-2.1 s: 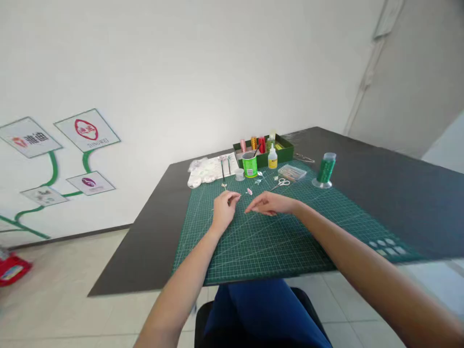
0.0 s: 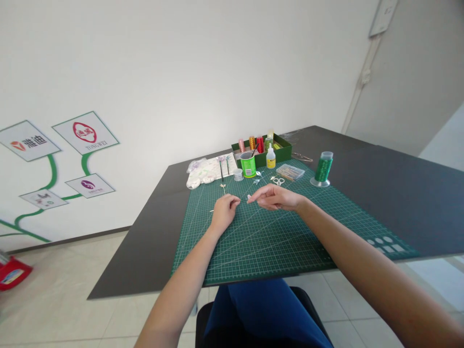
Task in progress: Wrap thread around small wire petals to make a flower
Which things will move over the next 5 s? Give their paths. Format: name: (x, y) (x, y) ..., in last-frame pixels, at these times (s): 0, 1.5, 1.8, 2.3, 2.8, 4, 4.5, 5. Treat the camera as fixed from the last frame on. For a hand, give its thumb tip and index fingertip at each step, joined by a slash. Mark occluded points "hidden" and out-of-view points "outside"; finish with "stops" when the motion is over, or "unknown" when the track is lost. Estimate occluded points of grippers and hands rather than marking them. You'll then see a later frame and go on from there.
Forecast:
pink wire-petal flower on a thin stem: (249, 198) (264, 206) (262, 201) (252, 190) (246, 185) (239, 184) (242, 199) (248, 197)
left hand: (238, 202)/(241, 204) (252, 208)/(253, 209) (250, 203)/(250, 205) (243, 197)/(242, 197) (239, 194)/(237, 192) (236, 195)/(235, 191) (239, 208)/(239, 205) (243, 206)/(244, 203)
right hand: (259, 202)/(248, 204) (257, 188)/(249, 183) (257, 192)/(249, 188) (255, 198)/(248, 197) (254, 201)/(247, 200) (280, 165)/(277, 167) (280, 177)/(278, 180) (277, 178)/(272, 175)

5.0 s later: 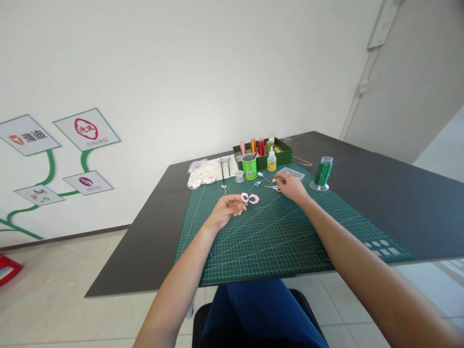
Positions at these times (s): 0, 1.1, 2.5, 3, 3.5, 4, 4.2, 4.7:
pink wire-petal flower on a thin stem: (249, 198) (250, 191) hidden (261, 209) (264, 212) (265, 208) (264, 205) (255, 193)
left hand: (245, 206)/(246, 203) (244, 198)/(242, 196) (241, 205)/(244, 206) (248, 210)/(252, 212) (252, 212)/(254, 214) (254, 209)/(254, 211) (254, 208)/(252, 209) (247, 200)/(245, 200)
right hand: (277, 181)/(273, 178) (244, 202)/(238, 201) (248, 202)/(240, 203) (252, 194)/(245, 196) (255, 190)/(248, 190) (254, 193)/(248, 195) (253, 195)/(248, 197) (252, 198)/(248, 200)

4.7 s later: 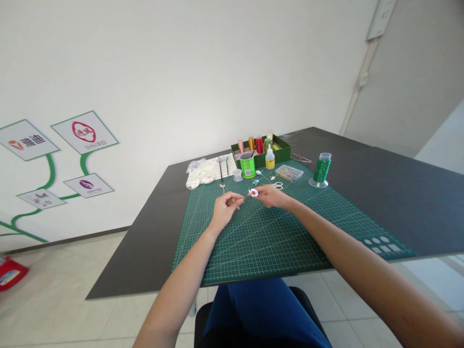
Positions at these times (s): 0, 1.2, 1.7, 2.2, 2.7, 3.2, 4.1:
pink wire-petal flower on a thin stem: (253, 192) (244, 186) (241, 186) (240, 187) (241, 190) (245, 194) (256, 203)
left hand: (245, 199)/(243, 200) (236, 195)/(235, 193) (233, 194)/(233, 192) (233, 195)/(233, 195) (234, 198)/(234, 197) (237, 201)/(238, 201) (244, 207)/(246, 207)
right hand: (250, 197)/(247, 199) (249, 200)/(245, 202) (248, 203)/(244, 206) (248, 206)/(242, 209) (247, 207)/(240, 209) (247, 204)/(239, 205) (249, 198)/(242, 199)

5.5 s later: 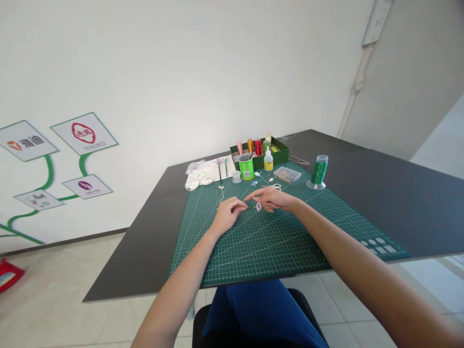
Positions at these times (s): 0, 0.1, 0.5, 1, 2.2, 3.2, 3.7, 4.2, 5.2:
pink wire-petal flower on a thin stem: (258, 206) (258, 206) (256, 200) (253, 196) (246, 189) (232, 180) (233, 181) (238, 189) (259, 210)
left hand: (246, 207)/(247, 210) (247, 207)/(247, 209) (246, 204)/(245, 206) (245, 202)/(243, 201) (240, 199)/(239, 197) (226, 192)/(224, 189) (228, 193)/(227, 191) (232, 197)/(232, 196) (248, 213)/(249, 212)
right hand: (252, 199)/(243, 202) (253, 200)/(244, 202) (258, 206)/(245, 204) (252, 200)/(246, 203) (255, 191)/(248, 189) (251, 197)/(244, 200) (249, 206)/(241, 207) (246, 212)/(237, 213) (247, 201)/(238, 202)

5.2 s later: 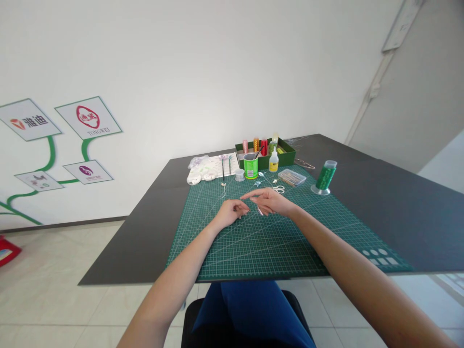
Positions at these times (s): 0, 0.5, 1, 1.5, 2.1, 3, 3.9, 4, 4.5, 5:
pink wire-petal flower on a thin stem: (260, 211) (263, 215) (264, 216) (265, 214) (263, 204) (255, 192) (253, 190) (253, 191) (253, 191) (250, 187)
left hand: (249, 212)/(249, 212) (250, 215)/(252, 215) (252, 216)/(253, 216) (254, 215)/(253, 216) (253, 209)/(251, 207) (247, 201)/(244, 199) (244, 198)/(241, 197) (246, 199)/(243, 198) (246, 198)/(242, 198) (242, 196)/(240, 195)
right hand: (250, 200)/(241, 200) (252, 195)/(245, 196) (255, 193)/(247, 193) (255, 192)/(248, 193) (255, 194)/(248, 195) (252, 197)/(247, 199) (251, 201)/(245, 203) stops

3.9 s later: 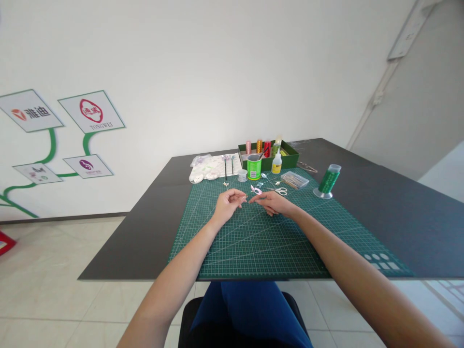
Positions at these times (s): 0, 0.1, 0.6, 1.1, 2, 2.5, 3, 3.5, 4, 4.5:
pink wire-petal flower on a thin stem: (257, 190) (257, 191) (257, 191) (253, 187) (248, 185) (246, 185) (246, 188) (248, 192) (254, 199) (255, 201)
left hand: (248, 198)/(245, 197) (250, 199)/(246, 198) (249, 198)/(246, 198) (246, 196)/(243, 195) (241, 193)/(239, 193) (239, 193)/(237, 193) (237, 196)/(237, 196) (239, 199)/(240, 199) (242, 204)/(244, 204) (245, 205)/(246, 206)
right hand: (254, 202)/(248, 203) (254, 202)/(248, 203) (254, 203)/(248, 204) (253, 203)/(248, 205) (252, 206)/(247, 208) (252, 209)/(245, 212) (251, 209)/(244, 212) (250, 209)/(241, 211) (251, 204)/(243, 205) (253, 200)/(244, 202)

